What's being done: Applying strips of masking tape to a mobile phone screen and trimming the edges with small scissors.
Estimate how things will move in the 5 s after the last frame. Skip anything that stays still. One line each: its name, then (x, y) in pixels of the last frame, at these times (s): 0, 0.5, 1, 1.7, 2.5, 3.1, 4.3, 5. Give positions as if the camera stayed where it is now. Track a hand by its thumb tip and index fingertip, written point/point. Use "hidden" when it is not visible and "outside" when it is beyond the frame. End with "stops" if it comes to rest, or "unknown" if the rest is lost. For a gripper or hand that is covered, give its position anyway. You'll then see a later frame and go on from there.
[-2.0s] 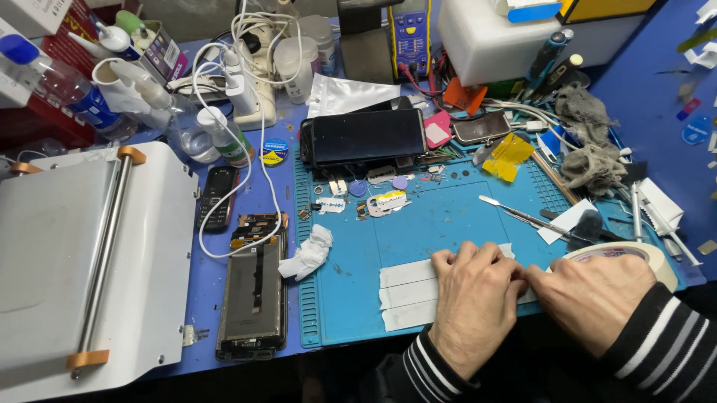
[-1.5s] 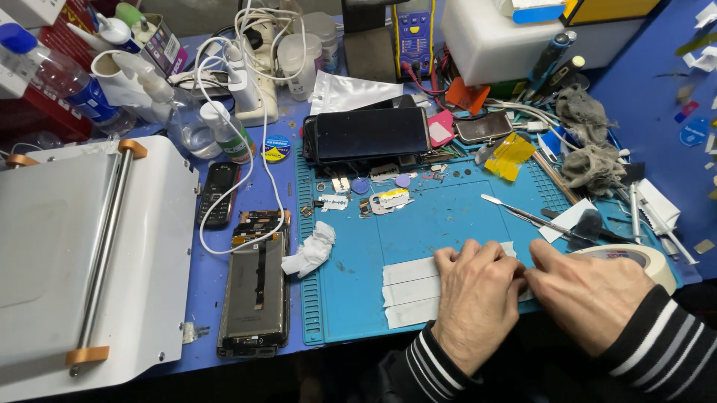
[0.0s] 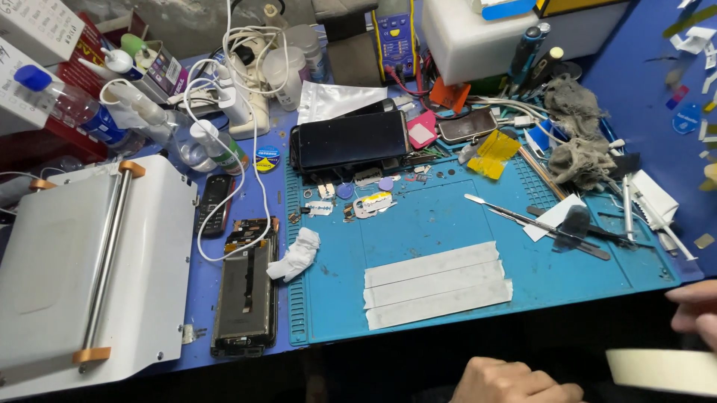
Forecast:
phone screen covered in masking tape: (437, 285) (437, 285) (437, 285) (459, 283) (423, 307) (422, 317) (439, 326) (435, 326)
left hand: (569, 387)/(565, 382) (446, 320)/(443, 284) (473, 297)/(443, 229) (440, 298)/(441, 282) (407, 271)/(409, 247) (415, 281)/(403, 259) (430, 283)/(433, 266) (435, 278)/(435, 287)

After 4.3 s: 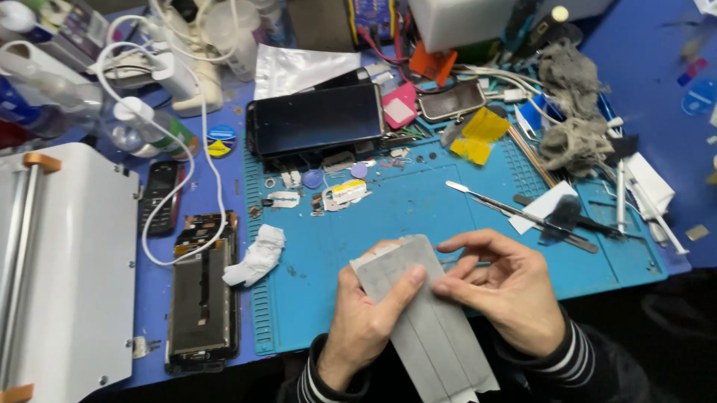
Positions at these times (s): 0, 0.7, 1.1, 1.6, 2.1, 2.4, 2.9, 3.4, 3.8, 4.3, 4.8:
crumpled grey rag: (575, 146) (575, 146) (554, 133) (645, 39) (577, 105) stops
thin metal spudger: (506, 208) (506, 208) (506, 208) (506, 208) (506, 208) (506, 208) (506, 208) (523, 184) (527, 179) (504, 179) (515, 219)
white paper slip: (542, 207) (542, 207) (542, 207) (542, 207) (542, 207) (558, 177) (532, 180) (537, 175) (534, 175) (525, 174) (543, 219)
dark plastic film piece: (561, 218) (561, 218) (561, 218) (561, 218) (561, 218) (571, 191) (559, 189) (548, 188) (561, 186) (532, 188) (536, 202)
black tweezers: (596, 227) (596, 227) (596, 227) (596, 227) (596, 227) (596, 227) (590, 217) (584, 207) (580, 200) (555, 195) (575, 230)
left hand: (417, 277)/(419, 257) (421, 269)/(421, 278) (430, 273)/(431, 260) (432, 272)/(432, 260) (434, 271)/(434, 260) (435, 272)/(435, 259) (436, 273)/(435, 259) (435, 276)/(435, 261) (436, 276)/(435, 262) (438, 272)/(438, 257) (440, 273)/(439, 258)
right hand: (444, 289)/(447, 245) (623, 217)/(631, 193) (567, 142)/(573, 97) (650, 44)/(677, 11) (570, 210)/(548, 176) (593, 196)/(606, 179) (526, 223)/(542, 196) (549, 216)/(576, 221) (554, 197)/(572, 174) (519, 212)/(527, 174) (588, 150)/(633, 83)

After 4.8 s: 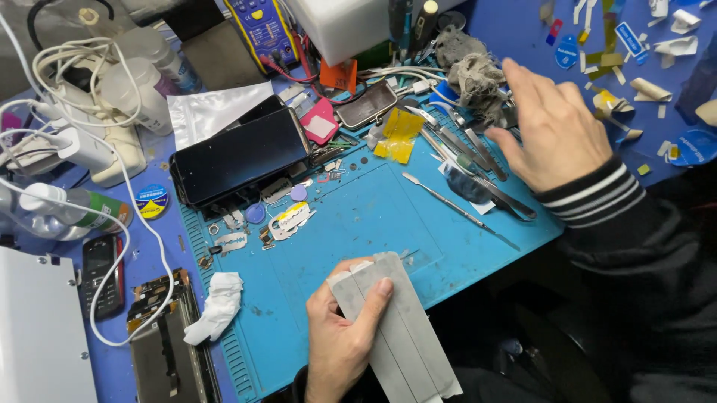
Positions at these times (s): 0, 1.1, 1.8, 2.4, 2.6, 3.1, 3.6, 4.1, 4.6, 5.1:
phone screen covered in masking tape: (394, 331) (391, 334) (389, 346) (378, 340) (368, 339) (360, 347) (365, 352) (360, 354) (359, 352) (355, 347)
small silver scissors: hidden hidden hidden (495, 40) (437, 187) (419, 257) (431, 266) (445, 255) (431, 270) (407, 273)
left hand: (387, 286)/(384, 270) (385, 288)/(382, 275) (383, 295)/(381, 279) (357, 290)/(359, 255) (346, 291)/(347, 249) (340, 293)/(348, 280) (351, 299)/(358, 281) (348, 300)/(365, 280) (350, 299)/(363, 276) (345, 299)/(355, 274)
right hand: (493, 130)/(510, 63) (439, 52)/(441, 42) (447, 72)/(457, 43) (493, 45)/(484, 19) (464, 211)/(444, 191) (463, 276)/(417, 255) (465, 277)/(437, 252) (461, 273)/(438, 251) (452, 296)/(436, 271) (418, 293)/(413, 268)

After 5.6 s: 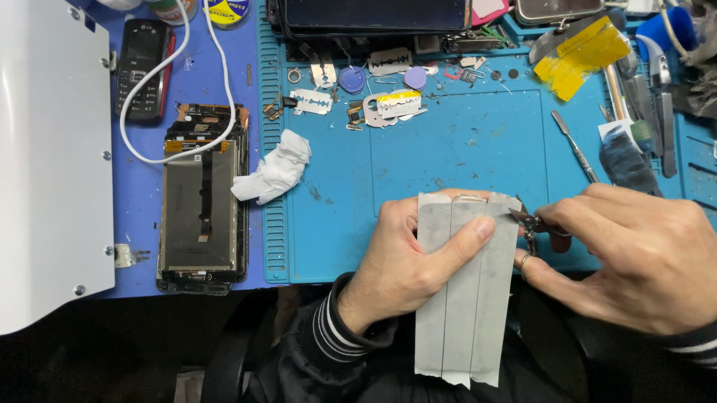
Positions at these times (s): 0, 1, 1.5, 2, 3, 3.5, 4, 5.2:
phone screen covered in masking tape: (464, 289) (460, 298) (462, 302) (460, 305) (458, 305) (454, 306) stops
small silver scissors: (531, 226) (550, 231) (545, 240) (548, 242) (544, 241) (553, 241) (542, 241) (532, 236)
left hand: (483, 233)/(495, 209) (488, 243)/(504, 222) (490, 248)/(494, 244) (495, 255)/(489, 256) (492, 253)/(496, 250) (492, 255)/(488, 254) (497, 263)/(483, 263) (498, 265)/(495, 258)
right hand: (533, 251)/(547, 226) (561, 268)/(562, 241) (548, 280)/(558, 247) (566, 279)/(570, 249) (566, 275)/(571, 246) (579, 272)/(583, 254) (577, 267)/(574, 243) (564, 263)/(570, 242)

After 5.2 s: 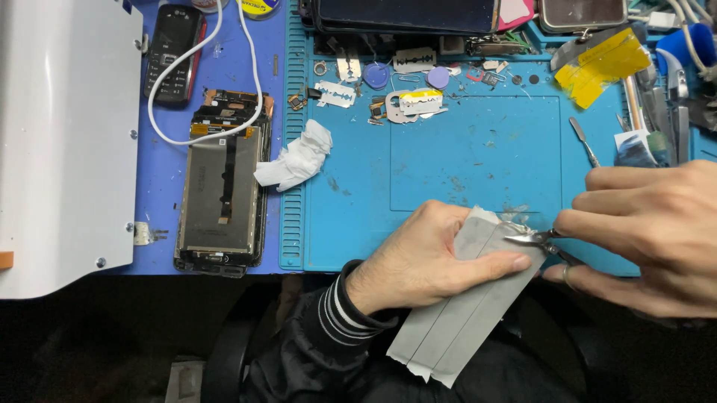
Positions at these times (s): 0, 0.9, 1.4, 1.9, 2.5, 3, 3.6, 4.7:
phone screen covered in masking tape: (465, 302) (462, 303) (460, 305) (459, 307) (474, 301) (474, 296) (471, 302) (472, 320)
small silver scissors: (542, 240) (538, 238) (526, 237) (523, 239) (535, 231) (550, 226) (555, 236) (569, 246)
left hand: (514, 263)/(509, 257) (514, 269)/(510, 262) (514, 271)/(509, 264) (517, 276)/(513, 268) (517, 272)/(522, 239) (511, 256)/(520, 237) (511, 268)/(521, 255) (522, 297)/(512, 285)
right hand: (573, 268)/(580, 248) (564, 269)/(577, 249) (556, 266)/(575, 245) (556, 266)/(563, 244) (558, 261)/(578, 243) (554, 265)/(586, 239) (563, 271)/(589, 246) (616, 266)/(598, 248)

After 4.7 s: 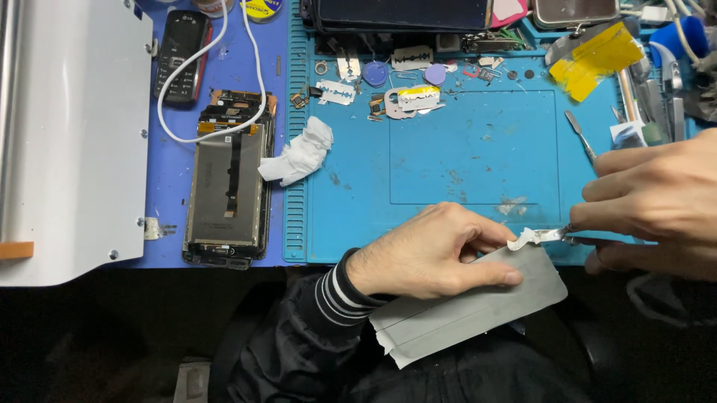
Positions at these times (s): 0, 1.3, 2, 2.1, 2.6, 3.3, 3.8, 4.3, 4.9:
phone screen covered in masking tape: (468, 305) (519, 246) (514, 242) (514, 242) (515, 245) (516, 250) (524, 238) (530, 237) (541, 238)
small silver scissors: (563, 236) (502, 190) (554, 168) (556, 171) (564, 184) stops
left hand: (516, 279)/(507, 270) (517, 202)/(529, 185) (515, 194)/(525, 189) (511, 192)/(522, 188) (496, 188)/(520, 169) (469, 157)/(508, 146) (485, 178)/(506, 145) (492, 187)/(507, 144) (501, 189)/(515, 152)
right hand: (611, 256)/(593, 239) (543, 205)/(550, 183) (572, 192)/(587, 149) (527, 215)/(542, 164) (527, 185)/(528, 162) (495, 188)/(488, 160) (548, 190)/(549, 163) (662, 229)/(652, 216) (691, 334)/(695, 327)

